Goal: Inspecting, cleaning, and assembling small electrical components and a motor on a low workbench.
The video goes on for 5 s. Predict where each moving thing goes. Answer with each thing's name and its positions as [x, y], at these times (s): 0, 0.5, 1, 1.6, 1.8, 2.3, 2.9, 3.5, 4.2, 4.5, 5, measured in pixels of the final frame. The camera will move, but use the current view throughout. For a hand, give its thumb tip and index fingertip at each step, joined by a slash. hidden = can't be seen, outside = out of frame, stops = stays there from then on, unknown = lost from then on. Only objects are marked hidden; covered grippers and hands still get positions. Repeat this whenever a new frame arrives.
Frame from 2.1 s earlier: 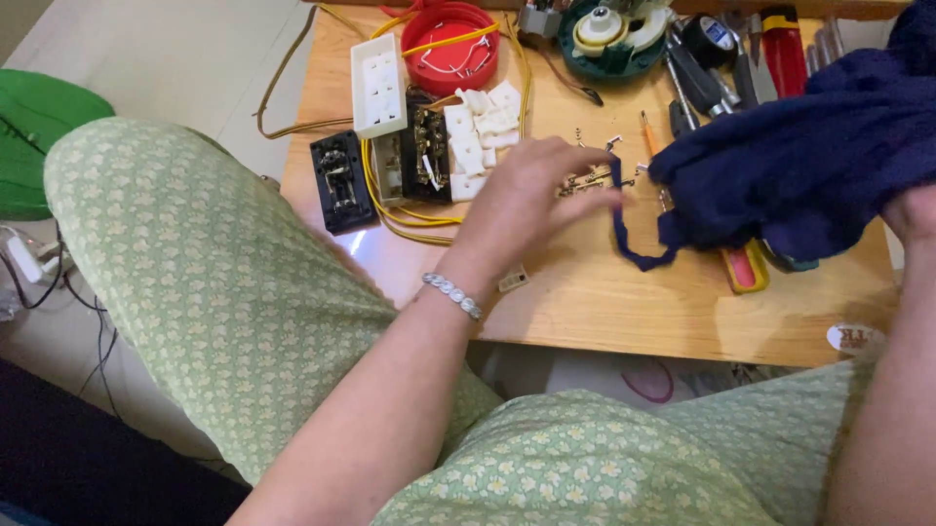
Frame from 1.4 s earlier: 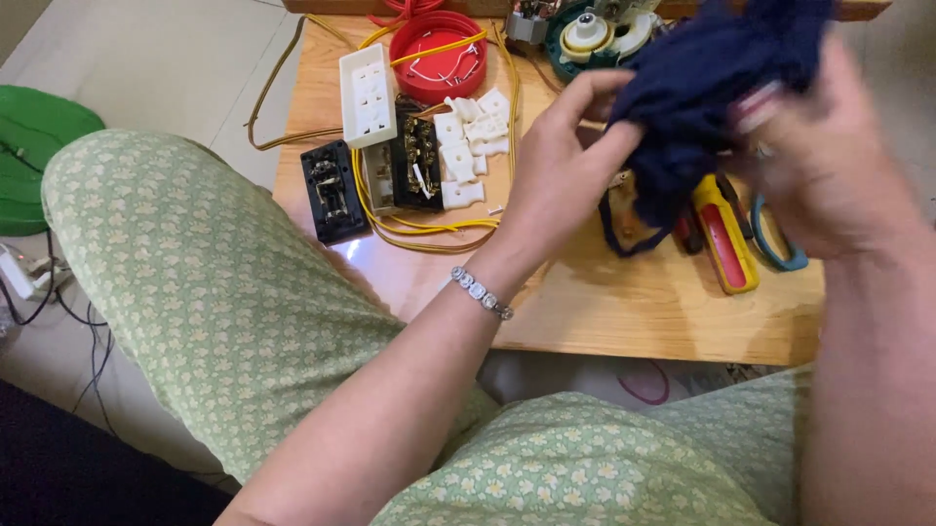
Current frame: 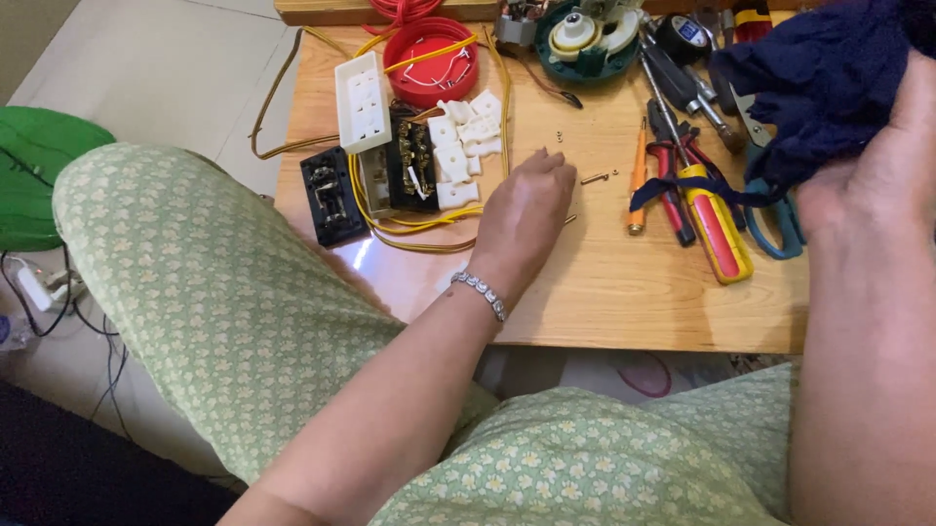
navy blue cloth: [826, 88] [795, 97] [775, 90] [760, 99] [759, 104] [752, 99] [767, 93] [761, 96] [717, 106] [694, 110] [654, 114]
pile of brass screws: [536, 193] [536, 193] [525, 195] [516, 198] [508, 190] [508, 190] [508, 190] [529, 201] stops
yellow wire: [412, 229] [412, 229] [412, 229] [412, 229] [412, 229] [412, 229] [412, 229] [412, 229] [350, 241] [452, 216] [382, 240]
left hand: [565, 186]/[566, 179] [500, 179]/[495, 143] [598, 224]/[586, 164] [622, 234]/[599, 171] [602, 216]/[568, 155] [574, 187]/[535, 137] [606, 217]/[570, 157] [546, 133]/[543, 187] [459, 202]/[468, 199] [451, 279]/[428, 241] [462, 219]/[474, 213]
right hand: [896, 50]/[846, 31] [868, 54]/[823, 41] [830, 70]/[826, 43] [812, 79]/[820, 59] [815, 77]/[821, 59] [812, 78]/[809, 59] [833, 80]/[848, 55] [820, 82]/[827, 59] [759, 88]/[770, 61] [689, 119]/[718, 63] [639, 159]/[677, 94]

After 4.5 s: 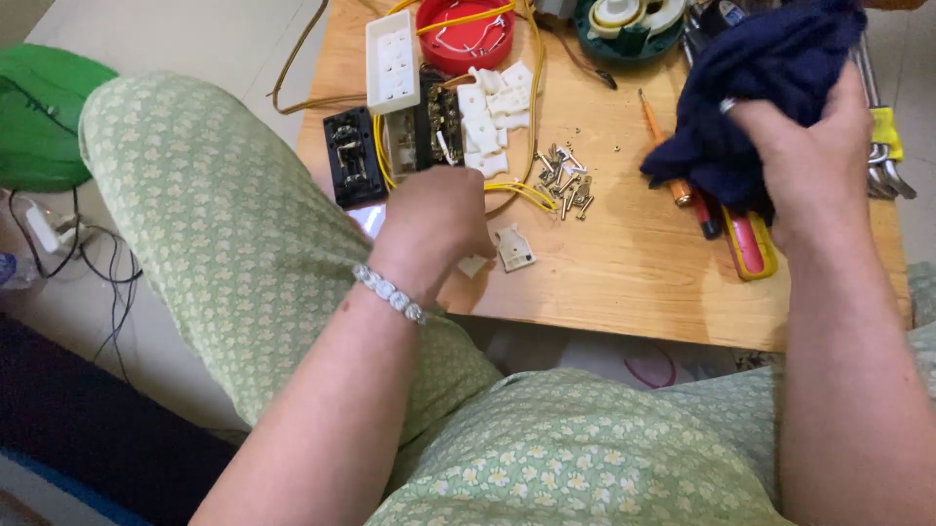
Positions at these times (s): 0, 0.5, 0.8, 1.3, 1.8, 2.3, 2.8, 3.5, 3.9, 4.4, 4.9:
navy blue cloth: [753, 102] [709, 104] [711, 99] [716, 98] [714, 97] [734, 96] [779, 120] [818, 118] [777, 140] [803, 139] [781, 150]
small white plastic plate: [513, 250] [513, 250] [546, 247] [549, 225] [548, 229] [547, 227] [549, 223] [553, 231] [559, 233] [562, 238] [561, 223]
yellow wire: [497, 188] [430, 208] stops
left hand: [482, 256]/[462, 216] [502, 196]/[513, 191] [549, 273]/[517, 206] [532, 243]/[524, 214] [534, 244]/[525, 222] [535, 246]/[517, 219] [535, 246]/[526, 212] [537, 250]/[529, 221] [545, 251]/[532, 219] [547, 248]/[542, 224] [559, 221]/[555, 203]
right hand: [747, 111]/[785, 55] [687, 150]/[735, 86] [690, 147]/[733, 93] [695, 147]/[748, 82] [695, 147]/[746, 79] [725, 129]/[771, 77] [880, 72]/[863, 102] outside/[920, 16] outside/[903, 58] outside/[925, 49] outside/[910, 60]

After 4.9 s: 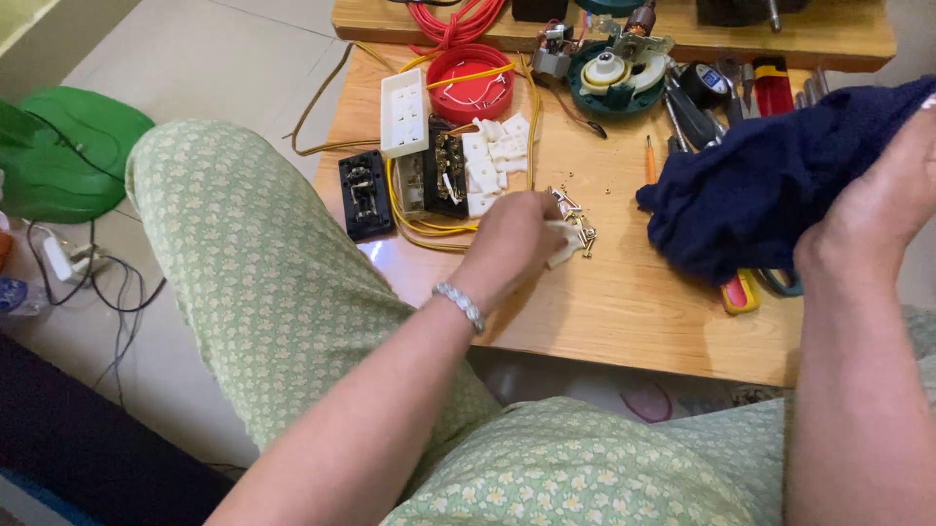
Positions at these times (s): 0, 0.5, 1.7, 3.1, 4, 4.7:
navy blue cloth: [760, 183] [712, 211] [649, 236] [640, 236] [647, 233] [652, 237]
small white plastic plate: [563, 238] [542, 163] [637, 155] [633, 161] [632, 175] hidden
left hand: [560, 243]/[557, 226] [536, 159]/[541, 166] [625, 173]/[622, 166] [629, 173]/[629, 163] [637, 190]/[642, 172] [637, 195]/[640, 159]
right hand: [929, 108]/[868, 108] [791, 119]/[776, 122] [630, 181]/[653, 149] [643, 164]/[644, 155] [642, 151]/[646, 134] [649, 155]/[652, 136]

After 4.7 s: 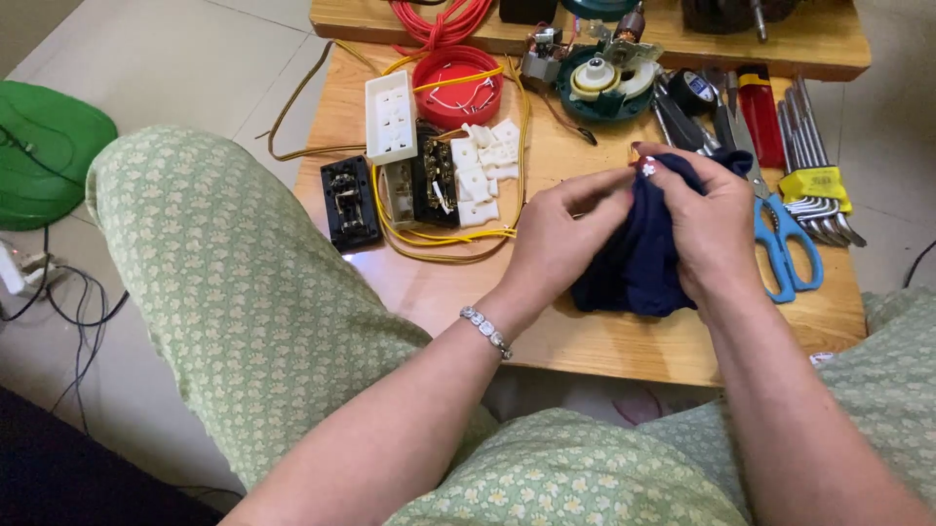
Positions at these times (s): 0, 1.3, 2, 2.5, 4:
navy blue cloth: [643, 245] [637, 248] [632, 245] [640, 237] [622, 250]
small white plastic plate: hidden [621, 189] [616, 179] [612, 172] [630, 158]
left hand: [630, 204]/[632, 168] [629, 202]/[622, 186] [632, 186]/[622, 181] [601, 178]/[598, 164] [621, 166]/[606, 144]
right hand: [641, 164]/[644, 144] [635, 158]/[647, 149] [631, 158]/[628, 169] [664, 146]/[648, 140] [606, 206]/[624, 162]

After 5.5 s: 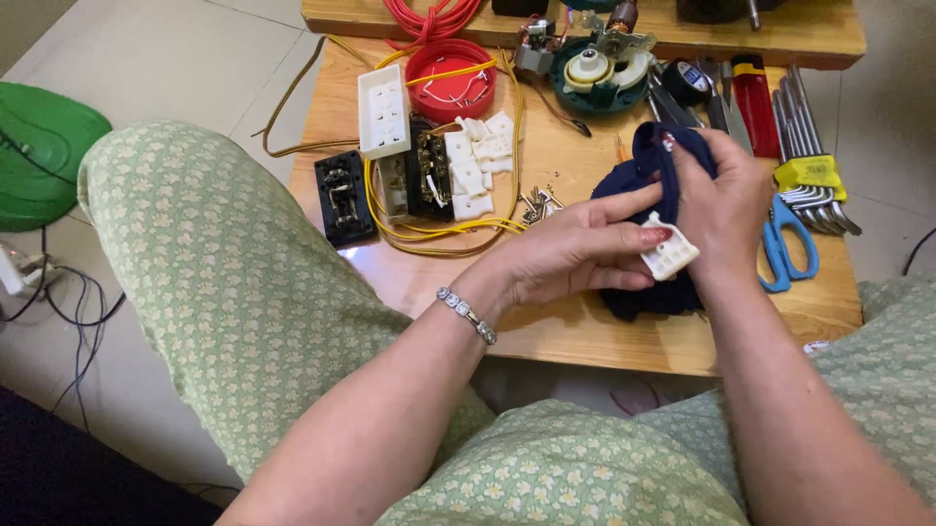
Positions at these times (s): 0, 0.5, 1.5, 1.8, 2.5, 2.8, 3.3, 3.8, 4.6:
navy blue cloth: [643, 197] [619, 248] stops
small white plastic plate: [667, 250] [597, 176] [619, 158] [620, 160] [597, 173] [600, 173] [610, 156] [599, 165] [603, 158]
left hand: [658, 231]/[661, 178] [583, 161]/[586, 161] [607, 175]/[606, 157] [605, 171]/[605, 156] [581, 155]/[583, 148] [586, 160]/[589, 153] [593, 168]/[590, 155] [594, 173]/[583, 147] [597, 172]/[590, 146]
right hand: [674, 148]/[673, 143] [625, 170]/[620, 152] [616, 168]/[620, 142] [622, 170]/[626, 143] [620, 178]/[621, 152] [624, 168]/[625, 153] [610, 175]/[618, 156] [625, 159]/[622, 151] [624, 164]/[620, 166]

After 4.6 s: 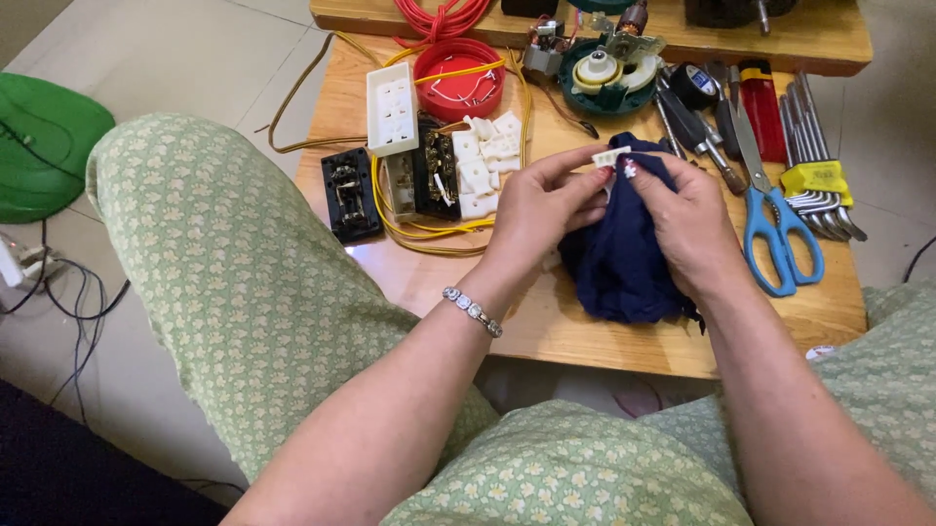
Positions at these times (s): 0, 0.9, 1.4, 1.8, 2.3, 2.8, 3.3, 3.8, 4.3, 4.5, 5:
navy blue cloth: [622, 248] [612, 252] [633, 252] [656, 225] [729, 213] [722, 214] [725, 216] [721, 216] [720, 216] stops
small white plastic plate: [610, 158] [596, 154] [606, 183] [566, 146] [495, 129] hidden hidden hidden hidden hidden hidden
yellow wire: [434, 235] [434, 235] [434, 235] [434, 235] [434, 235] [434, 235] [434, 235] [434, 235] [434, 235] [434, 235] [410, 222]
left hand: [605, 172]/[597, 146] [609, 157]/[607, 154] [637, 196]/[635, 199] [575, 159]/[569, 143] [505, 142]/[500, 128] [522, 166]/[525, 142] [513, 189]/[508, 164] [482, 117]/[479, 119] [533, 179]/[508, 172] [529, 192]/[503, 184] [467, 164]/[489, 163]
right hand: [632, 165]/[627, 166] [599, 197]/[610, 175] [630, 161]/[635, 160] [709, 133]/[704, 132] [881, 128]/[861, 131] [880, 138]/[857, 147] [876, 137]/[857, 143] [871, 136]/[850, 144] [865, 137]/[843, 146] [859, 139]/[836, 147] [852, 141]/[828, 150]

